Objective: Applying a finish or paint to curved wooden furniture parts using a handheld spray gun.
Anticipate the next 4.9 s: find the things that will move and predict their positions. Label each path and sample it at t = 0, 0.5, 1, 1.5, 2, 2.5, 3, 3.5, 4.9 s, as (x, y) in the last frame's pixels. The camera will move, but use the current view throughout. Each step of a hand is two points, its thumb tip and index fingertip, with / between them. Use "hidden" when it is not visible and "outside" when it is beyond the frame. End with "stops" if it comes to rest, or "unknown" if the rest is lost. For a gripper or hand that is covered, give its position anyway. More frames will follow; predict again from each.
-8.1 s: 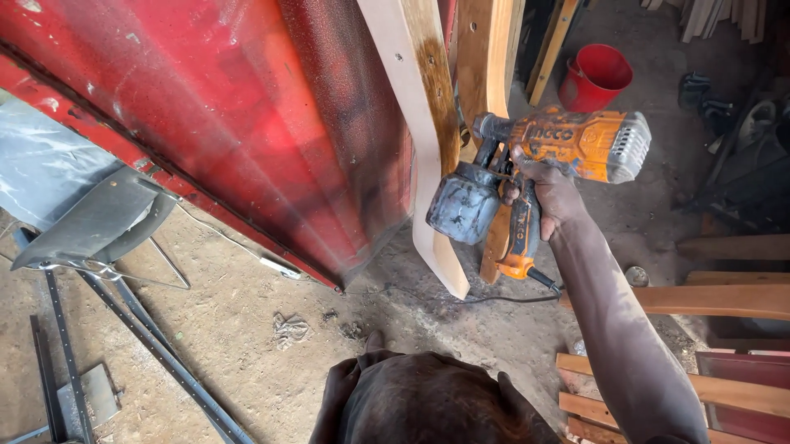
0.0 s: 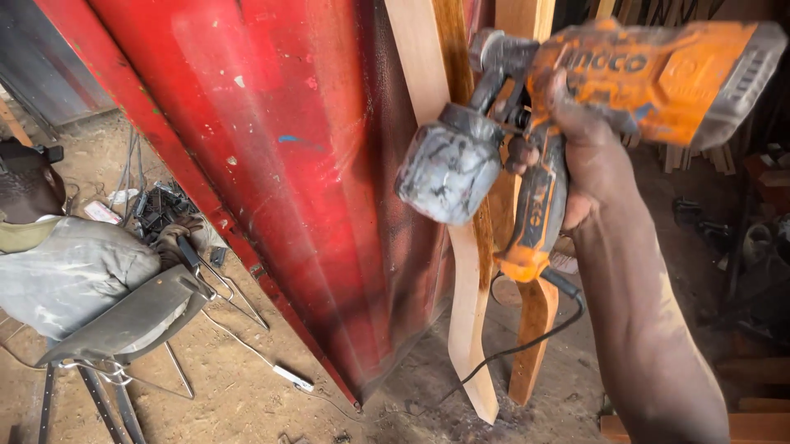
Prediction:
orange electric spray gun with cord: (562, 117) (551, 54) (578, 229) (565, 292) (560, 329) (559, 337) (558, 354) (550, 380) (546, 410)
right hand: (544, 65)/(535, 109) outside (568, 201)/(561, 204) (555, 272)/(551, 275) (551, 309)/(553, 317) (556, 312)/(549, 322) (547, 334)/(546, 342) (537, 364)/(538, 372) (533, 392)/(529, 392)

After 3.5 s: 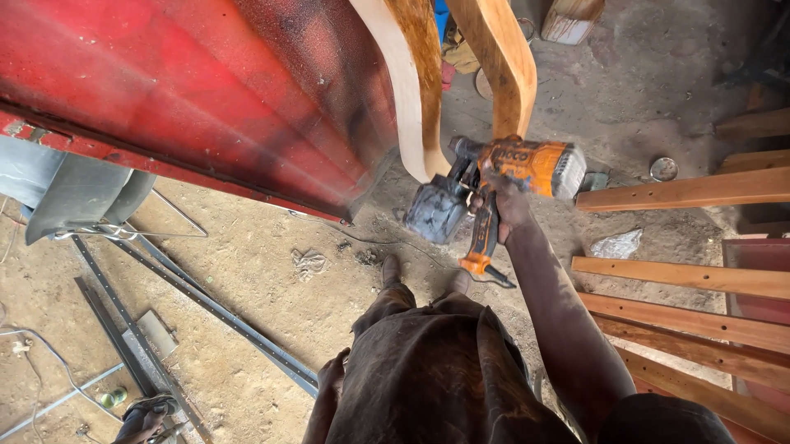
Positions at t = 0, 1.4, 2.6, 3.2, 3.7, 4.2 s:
orange electric spray gun with cord: (496, 183) (494, 211) (503, 215) (507, 209) stops
left hand: (349, 347)/(350, 358) (349, 355)/(348, 363) (349, 357)/(347, 366) (346, 365)/(343, 375) (339, 329)/(336, 339) (368, 333)/(363, 340)
right hand: (481, 168)/(484, 176) (480, 197)/(480, 195) (491, 200)/(492, 204) (496, 202)/(501, 193) (492, 190)/(492, 194) (498, 194)/(499, 195)

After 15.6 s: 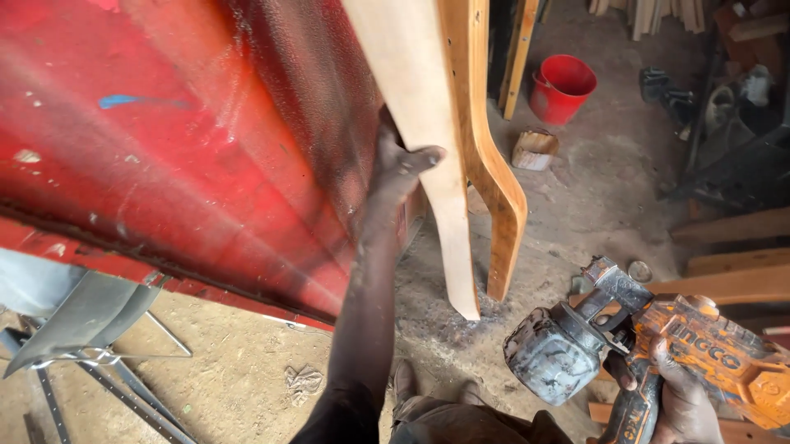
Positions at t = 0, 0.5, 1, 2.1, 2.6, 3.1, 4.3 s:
orange electric spray gun with cord: (648, 348) (635, 340) (621, 332) (482, 177) (459, 49) outside outside
curved wooden leg with pale unfinished side: (426, 123) (430, 119) (382, 112) (334, 122) (334, 122) (334, 122) (320, 80)
left hand: (441, 149)/(409, 100) (456, 138)/(379, 134) (413, 120)/(341, 120) (373, 254)/(375, 257) (481, 380)/(482, 325) (456, 342)/(457, 333) outside

